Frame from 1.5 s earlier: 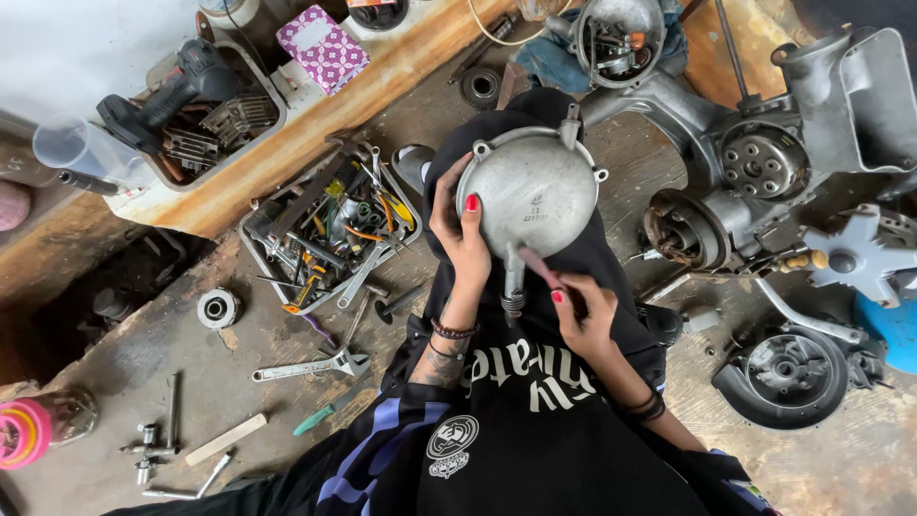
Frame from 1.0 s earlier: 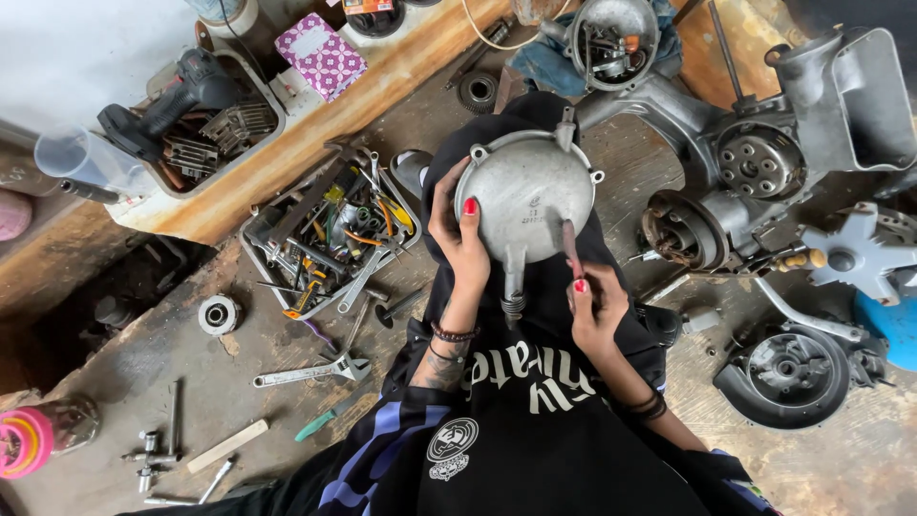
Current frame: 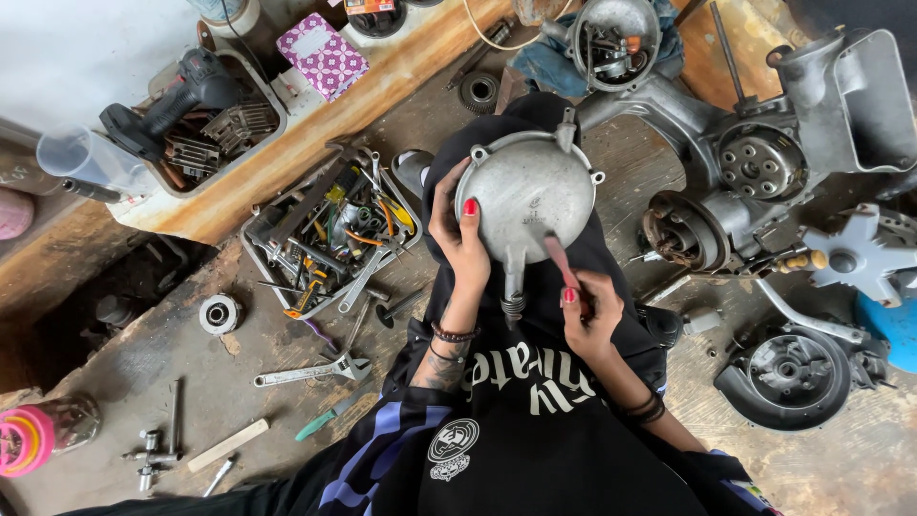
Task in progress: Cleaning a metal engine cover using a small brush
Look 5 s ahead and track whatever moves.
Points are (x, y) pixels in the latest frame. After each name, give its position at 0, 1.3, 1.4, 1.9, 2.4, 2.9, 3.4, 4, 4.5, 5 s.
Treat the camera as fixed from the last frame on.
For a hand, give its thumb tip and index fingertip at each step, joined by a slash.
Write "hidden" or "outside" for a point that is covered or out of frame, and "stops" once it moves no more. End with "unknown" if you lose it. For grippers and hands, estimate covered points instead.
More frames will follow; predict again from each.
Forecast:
small pink-handled brush: (563, 267) (537, 272) (552, 269) (555, 265) (545, 268) (545, 268) (572, 256) (546, 268) stops
right hand: (571, 290)/(573, 276) (562, 288)/(555, 275) (572, 285)/(564, 272) (575, 284)/(567, 273) (570, 286)/(564, 279) (570, 285)/(563, 279) (588, 282)/(575, 273) (570, 285)/(562, 280) stops

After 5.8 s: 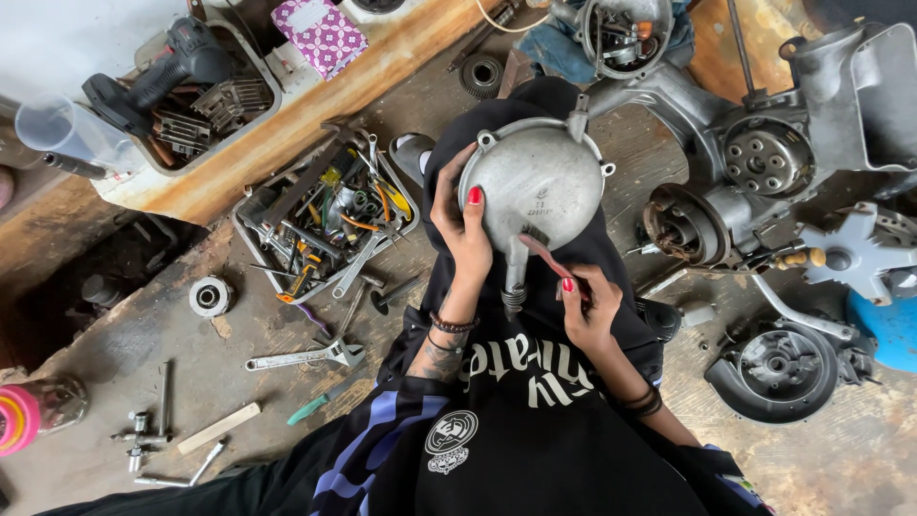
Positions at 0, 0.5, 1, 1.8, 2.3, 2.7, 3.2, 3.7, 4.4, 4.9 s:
small pink-handled brush: (550, 259) (551, 260) (552, 261) (547, 271) (577, 255) (580, 249) (559, 251) (588, 236) (556, 257) (576, 242)
right hand: (570, 277)/(560, 275) (571, 275)/(562, 274) (571, 276)/(560, 270) (568, 282)/(560, 284) (592, 272)/(590, 255) (599, 270)/(588, 250) (574, 276)/(569, 254) (597, 268)/(592, 243) (572, 278)/(566, 259) (591, 271)/(582, 247)

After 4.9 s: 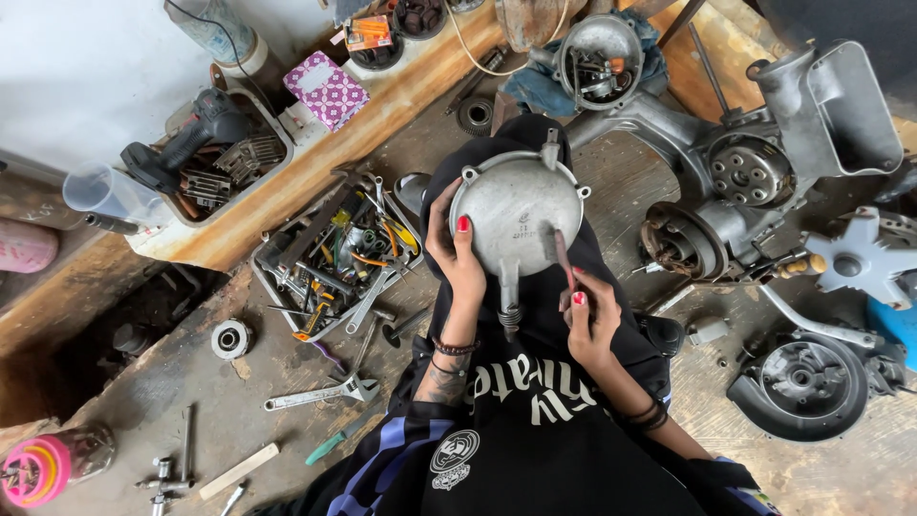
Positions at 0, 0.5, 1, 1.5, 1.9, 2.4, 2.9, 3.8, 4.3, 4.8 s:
small pink-handled brush: (566, 264) (557, 267) (557, 266) (558, 267) (556, 266) (560, 268) (551, 273) (547, 274) stops
right hand: (582, 291)/(572, 268) (573, 293)/(564, 274) (574, 294)/(563, 274) (574, 292)/(564, 272) (572, 292)/(562, 273) (575, 295)/(566, 275) (569, 296)/(559, 275) (566, 299)/(556, 279) stops

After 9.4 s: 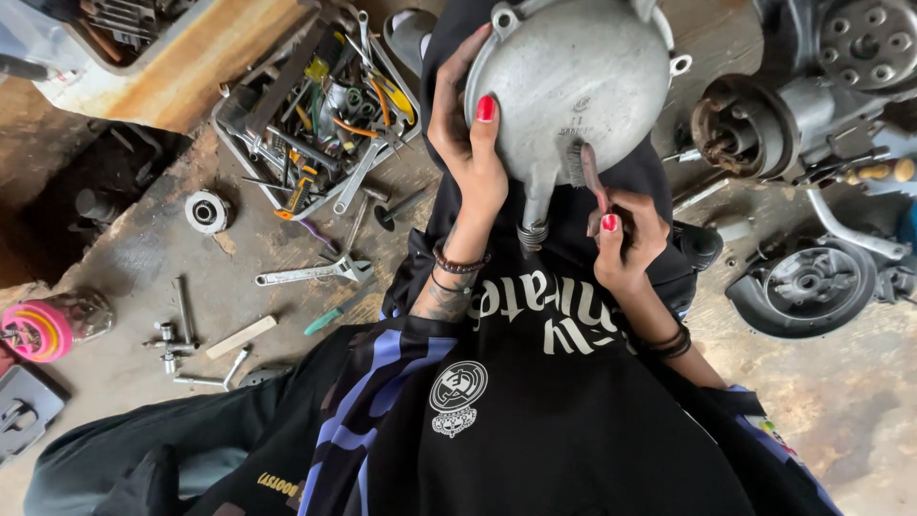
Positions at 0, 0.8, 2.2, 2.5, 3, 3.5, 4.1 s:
small pink-handled brush: (596, 188) (606, 177) (584, 189) (604, 181) (565, 189) (577, 179) (562, 186)
right hand: (610, 213)/(607, 202) (616, 205)/(618, 192) (599, 210)/(602, 194) (609, 215)/(612, 191) (587, 212)/(581, 196) (595, 208)/(591, 187) (592, 214)/(580, 201)

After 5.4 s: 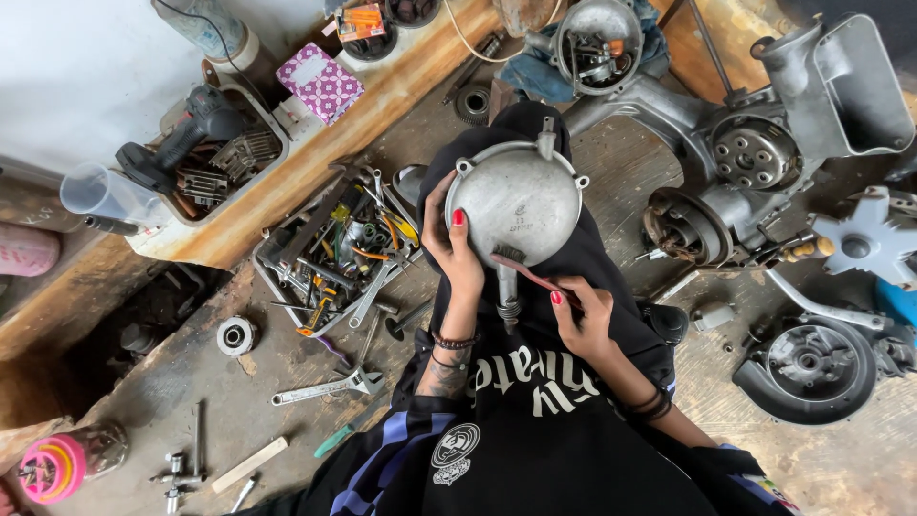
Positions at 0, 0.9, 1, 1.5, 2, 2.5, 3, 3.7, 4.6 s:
small pink-handled brush: (527, 274) (527, 274) (526, 274) (530, 277) (529, 276) (531, 277) (536, 281) (565, 266) (580, 259)
right hand: (556, 289)/(550, 285) (557, 291)/(549, 286) (556, 290)/(550, 286) (557, 291)/(549, 288) (557, 291)/(551, 287) (558, 291)/(552, 288) (559, 295)/(561, 289) (580, 288)/(568, 288) (584, 285)/(559, 279)

